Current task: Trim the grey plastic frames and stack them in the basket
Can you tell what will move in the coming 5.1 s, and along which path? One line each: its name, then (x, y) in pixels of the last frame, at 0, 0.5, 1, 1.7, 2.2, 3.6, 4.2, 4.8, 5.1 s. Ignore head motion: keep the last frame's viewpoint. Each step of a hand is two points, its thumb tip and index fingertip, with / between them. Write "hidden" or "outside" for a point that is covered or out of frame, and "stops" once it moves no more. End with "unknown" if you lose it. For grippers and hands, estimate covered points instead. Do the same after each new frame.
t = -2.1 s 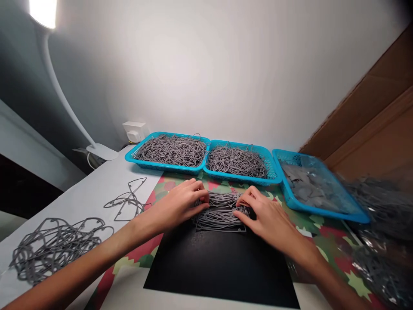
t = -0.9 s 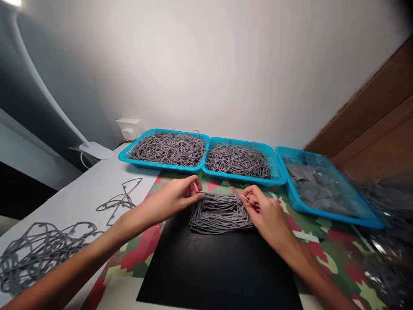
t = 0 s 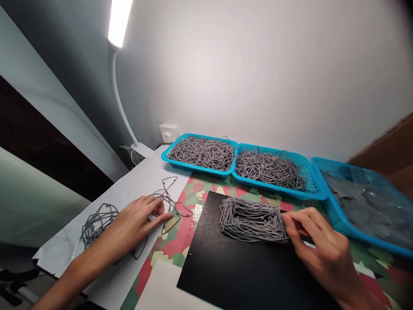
grey plastic frame: (161, 195) (164, 200) (170, 164) (273, 252) (261, 300) (270, 240) (257, 215) hidden hidden
grey plastic frame: hidden hidden (184, 183) (184, 183) (184, 183) (184, 183) (184, 183) (184, 182) (192, 188)
small red snips: (303, 234) (303, 235) (305, 243) (318, 273) (327, 297) (319, 249) (301, 217) (305, 224) (313, 225)
left hand: (171, 211)/(159, 216) (171, 175)/(165, 184) (144, 128)/(151, 139) (253, 231)/(251, 246) (212, 268)/(213, 276) (236, 211)/(231, 211) (229, 190)/(225, 191) (194, 196)/(193, 203) (191, 184)/(186, 193)
right hand: (287, 220)/(284, 222) (289, 222)/(286, 225) (288, 225)/(284, 228) (290, 257)/(283, 259) (297, 281)/(296, 287) (288, 230)/(286, 240) (285, 204)/(284, 206) (289, 210)/(288, 209) (295, 210)/(294, 209)

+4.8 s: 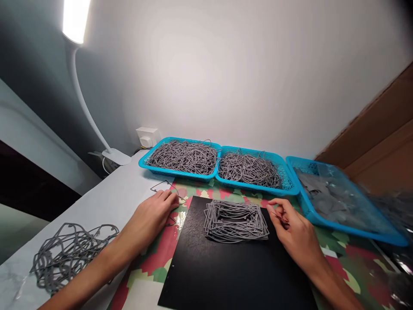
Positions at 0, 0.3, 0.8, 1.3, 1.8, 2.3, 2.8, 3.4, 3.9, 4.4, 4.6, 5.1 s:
grey plastic frame: (165, 189) (175, 195) (218, 284) outside (238, 303) (235, 306) (235, 307) (238, 305) (238, 294) (236, 215) hidden hidden
small red snips: (282, 220) (289, 220) (260, 271) (264, 309) (281, 299) (293, 292) (287, 295) (293, 288) (294, 283) (273, 209) (280, 217) (283, 218)
left hand: (177, 204)/(176, 211) (172, 192)/(167, 202) (213, 232)/(210, 230) (261, 299)/(252, 305) (204, 278)/(204, 280) (213, 267)/(204, 268) (207, 268)/(200, 276) (209, 254)/(217, 267) (215, 267)/(211, 273) (220, 199)/(216, 195) (183, 198)/(178, 200) (163, 195)/(160, 197)
right hand: (268, 208)/(268, 207) (273, 207)/(272, 206) (230, 302)/(220, 274) outside outside (275, 293)/(279, 295) (272, 299)/(277, 307) (272, 279)/(267, 274) (271, 269)/(272, 280) (258, 202)/(260, 208) (264, 207)/(264, 208) (270, 210)/(269, 208)

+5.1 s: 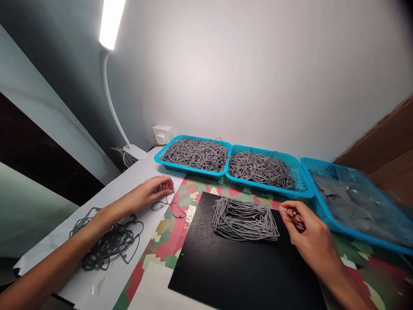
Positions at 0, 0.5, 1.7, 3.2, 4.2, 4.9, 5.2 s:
grey plastic frame: (168, 204) (168, 204) (277, 297) (243, 268) (246, 282) (244, 279) (246, 276)
small red snips: (295, 220) (298, 220) hidden (289, 273) (297, 272) (295, 262) (298, 265)
left hand: (175, 189)/(173, 191) (176, 191)/(176, 188) (248, 229)/(273, 238) (219, 253)/(215, 267) (217, 255)/(215, 263) (219, 257)/(214, 263) (219, 254)/(216, 268)
right hand: (281, 210)/(280, 209) (285, 212)/(283, 211) (264, 263)/(234, 248) (269, 274)/(274, 279) (271, 280)/(272, 279) (269, 259)/(270, 264) (272, 256)/(271, 265)

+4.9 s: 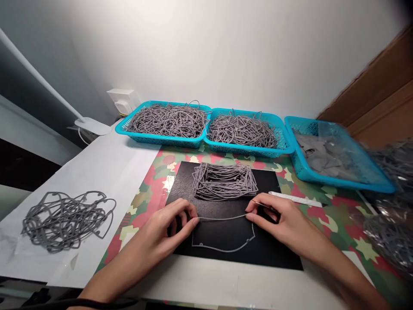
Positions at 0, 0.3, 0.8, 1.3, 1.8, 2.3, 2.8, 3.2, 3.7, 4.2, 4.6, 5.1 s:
grey plastic frame: (223, 232) (224, 230) (224, 228) (226, 228) (226, 226) (228, 225) (227, 227) (227, 224) (227, 221) (224, 177) hidden hidden
small red snips: (270, 212) (272, 214) (269, 213) (271, 215) (273, 212) (274, 213) (271, 213) (272, 212) (274, 211) (264, 171) (261, 174) (260, 172)
left hand: (198, 219)/(195, 225) (197, 216)/(196, 228) (205, 220)/(198, 233) (199, 210)/(198, 216) (199, 211)/(196, 218) (200, 216)/(196, 219) (202, 209)/(201, 204) (202, 211)/(201, 215) (200, 206)/(197, 211) (202, 165)/(193, 174) (208, 165)/(190, 171) (206, 176)/(189, 174)
right hand: (247, 213)/(248, 217) (249, 210)/(248, 217) (247, 212)/(249, 217) (251, 214)/(253, 219) (254, 210)/(256, 217) (252, 212)/(253, 217) (250, 211)/(250, 216) (252, 209)/(250, 215) (255, 207)/(259, 216) (252, 169)/(251, 173) (255, 173)/(252, 170) (249, 167)/(249, 168)

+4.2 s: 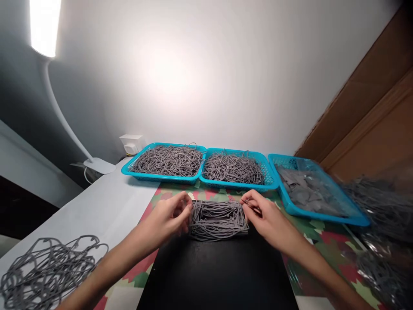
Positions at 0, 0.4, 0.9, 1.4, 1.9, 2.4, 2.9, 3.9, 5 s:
stack of grey plastic frames: (218, 221) (218, 221) (218, 219) (222, 220) (217, 219) (219, 223) (219, 221) (223, 213) (231, 223)
small red snips: (254, 208) (253, 210) (251, 208) (250, 208) (219, 191) hidden hidden hidden hidden
left hand: (198, 205)/(190, 214) (204, 203)/(187, 209) (202, 213)/(185, 212) (204, 216)/(193, 221) (199, 213)/(195, 217) (200, 221)/(204, 210) (201, 221)/(200, 204) (213, 208)/(214, 206) (217, 207)/(219, 207)
right hand: (243, 206)/(242, 210) (247, 209)/(244, 207) (241, 203)/(241, 204) (246, 204)/(243, 206) (211, 208)/(212, 195) (212, 213)/(200, 201) (214, 210)/(211, 208) (222, 202)/(219, 195) (227, 204)/(232, 203)

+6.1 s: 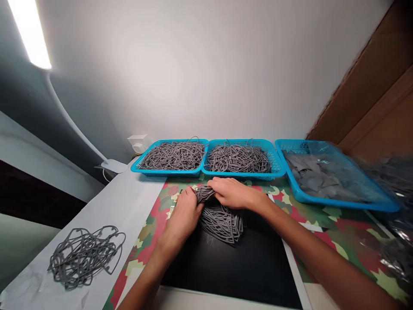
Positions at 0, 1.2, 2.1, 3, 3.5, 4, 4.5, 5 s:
stack of grey plastic frames: (218, 214) (206, 191) (207, 186) (215, 162) (199, 151) (202, 155) stops
small red snips: hidden (236, 162) (332, 245) hidden hidden hidden hidden hidden
left hand: (197, 202)/(197, 197) (208, 185)/(204, 193) (212, 170)/(205, 180) (216, 160)/(214, 166) (202, 147)/(200, 154) (203, 150)/(203, 153) (202, 155)/(201, 155) (198, 162)/(199, 161)
right hand: (216, 192)/(213, 196) (213, 192)/(222, 178) (330, 202)/(320, 194) (294, 99)/(297, 115) (279, 146)/(270, 146) (211, 168)/(213, 184) (193, 144)/(196, 163) (187, 157)/(201, 169)

